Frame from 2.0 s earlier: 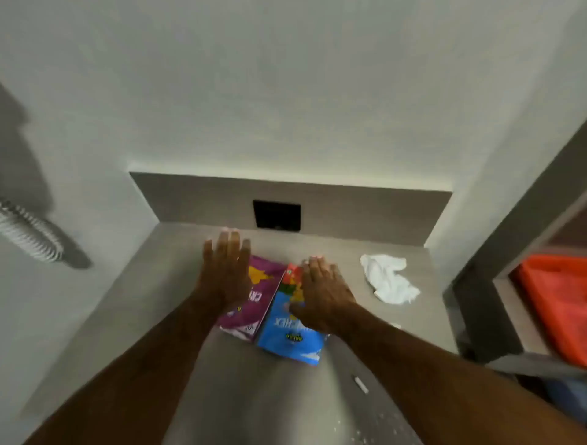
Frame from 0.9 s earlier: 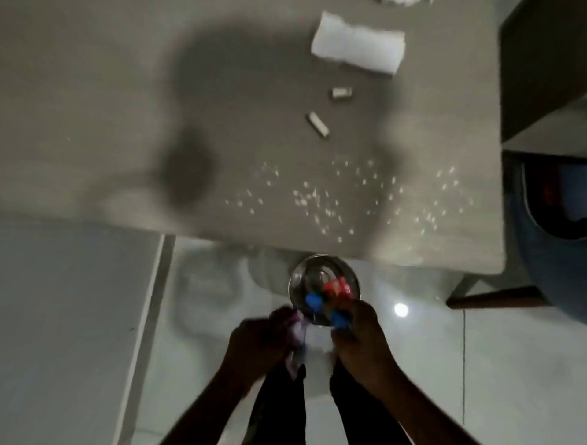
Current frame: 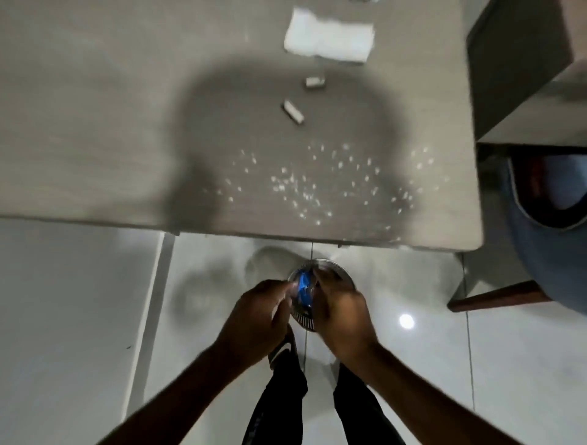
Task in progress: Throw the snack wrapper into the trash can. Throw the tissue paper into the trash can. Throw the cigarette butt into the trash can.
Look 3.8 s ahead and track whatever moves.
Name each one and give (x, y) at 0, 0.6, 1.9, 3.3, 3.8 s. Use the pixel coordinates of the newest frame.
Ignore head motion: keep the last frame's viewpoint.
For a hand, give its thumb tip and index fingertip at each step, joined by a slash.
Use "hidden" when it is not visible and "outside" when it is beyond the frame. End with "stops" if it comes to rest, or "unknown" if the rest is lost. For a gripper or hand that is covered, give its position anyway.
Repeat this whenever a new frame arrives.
purple snack wrapper: (293, 291) hidden (317, 295) stops
crumpled white tissue: outside outside (328, 289) hidden hidden
flat folded white tissue: (329, 38) (329, 38) (315, 307) hidden hidden
left hand: (287, 298)/(294, 287) outside (305, 313)/(305, 298) (299, 104)/(305, 67) (300, 332)/(289, 311)
right hand: (319, 289)/(314, 267) outside (333, 304)/(330, 308) (320, 85)/(312, 80) (312, 326)/(306, 308)

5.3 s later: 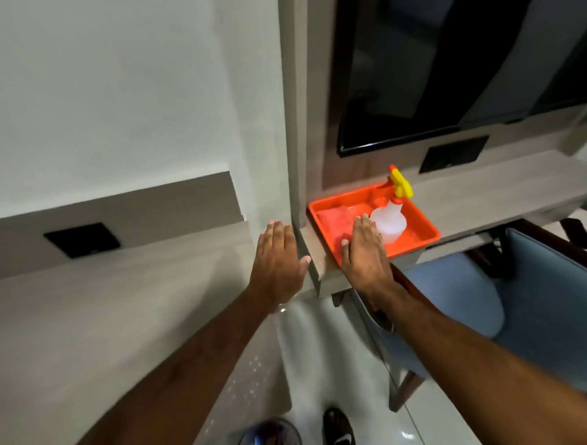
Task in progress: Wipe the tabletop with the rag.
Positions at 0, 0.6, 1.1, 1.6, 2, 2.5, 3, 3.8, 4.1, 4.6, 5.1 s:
red rag: (336, 224) (330, 220) (324, 277) outside (289, 443) outside (283, 375) (153, 391) (155, 437) (253, 348) outside
round metal trash can: (271, 434) (271, 434) (271, 434) (271, 434) outside outside outside outside outside outside outside
left hand: (307, 259)/(286, 226) (333, 240)/(319, 221) (281, 303)/(260, 279) outside outside outside outside outside outside outside outside
right hand: (348, 241)/(361, 217) (336, 233)/(338, 226) (331, 286)/(329, 265) outside outside/(292, 434) outside (283, 359)/(277, 344) (150, 383)/(140, 369) outside (246, 364)/(247, 346) outside

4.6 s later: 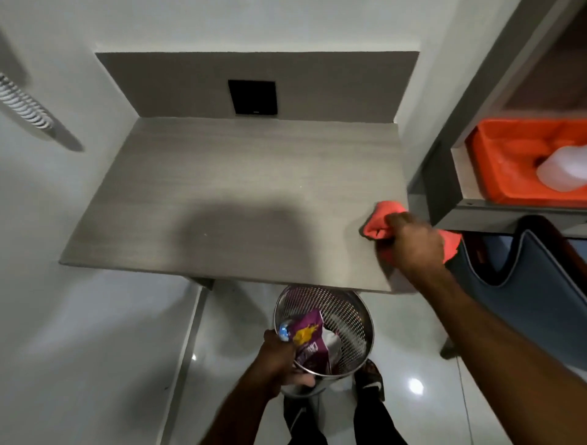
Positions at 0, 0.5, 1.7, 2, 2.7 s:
purple snack wrapper: (308, 339) (335, 346) (390, 372) (419, 386) hidden
blue snack wrapper: (284, 332) (316, 345) (350, 363) (350, 363) hidden
red rag: (399, 231) (365, 342) (379, 338) (473, 303) (544, 142)
round metal trash can: (323, 335) (344, 340) (384, 370) (384, 370) hidden
left hand: (309, 345)/(293, 339) (326, 345)/(321, 346) (387, 328)/(382, 321) (500, 289)/(510, 289) (547, 100)/(547, 91)
right hand: (392, 241)/(394, 228) (380, 358)/(376, 332) (371, 359)/(387, 326) (449, 336)/(491, 274) (550, 156)/(563, 149)

